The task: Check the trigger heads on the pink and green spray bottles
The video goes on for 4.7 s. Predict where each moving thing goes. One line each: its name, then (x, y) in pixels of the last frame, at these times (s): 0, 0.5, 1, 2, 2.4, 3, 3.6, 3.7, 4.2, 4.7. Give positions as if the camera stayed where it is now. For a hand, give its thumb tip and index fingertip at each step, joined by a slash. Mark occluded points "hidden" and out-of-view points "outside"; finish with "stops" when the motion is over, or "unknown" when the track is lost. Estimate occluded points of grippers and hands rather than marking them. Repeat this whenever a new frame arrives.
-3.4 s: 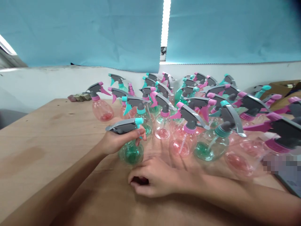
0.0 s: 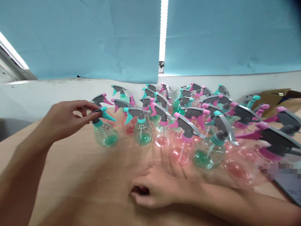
green spray bottle with teal and grey trigger: (103, 129) (106, 129) (107, 129) (103, 130) (104, 130) (105, 130) (112, 127) stops
left hand: (101, 114)/(98, 111) (110, 117)/(103, 106) (115, 121)/(108, 109) (103, 115)/(94, 94) unknown

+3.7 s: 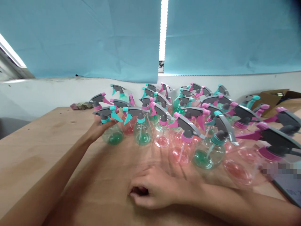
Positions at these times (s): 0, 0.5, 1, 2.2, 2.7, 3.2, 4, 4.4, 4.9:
green spray bottle with teal and grey trigger: (111, 127) (110, 128) (110, 129) (106, 122) (108, 121) (105, 119) stops
left hand: (119, 120)/(118, 115) (121, 124)/(122, 119) (121, 123)/(121, 120) (116, 117)/(93, 101) (112, 118)/(89, 98) (87, 109)/(82, 108) (86, 108)/(79, 105) (125, 122)/(127, 113) (132, 127)/(129, 121)

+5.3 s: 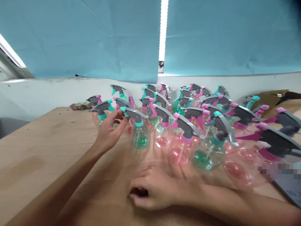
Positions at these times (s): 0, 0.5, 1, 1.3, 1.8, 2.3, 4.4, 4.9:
green spray bottle with teal and grey trigger: (140, 129) (138, 131) (136, 132) (135, 133) (132, 136) (127, 140) hidden (128, 142)
left hand: (129, 118)/(128, 119) (130, 117)/(133, 115) (132, 122)/(135, 113) (131, 120)/(134, 119) (128, 124)/(135, 124) (131, 127)/(130, 131) unknown

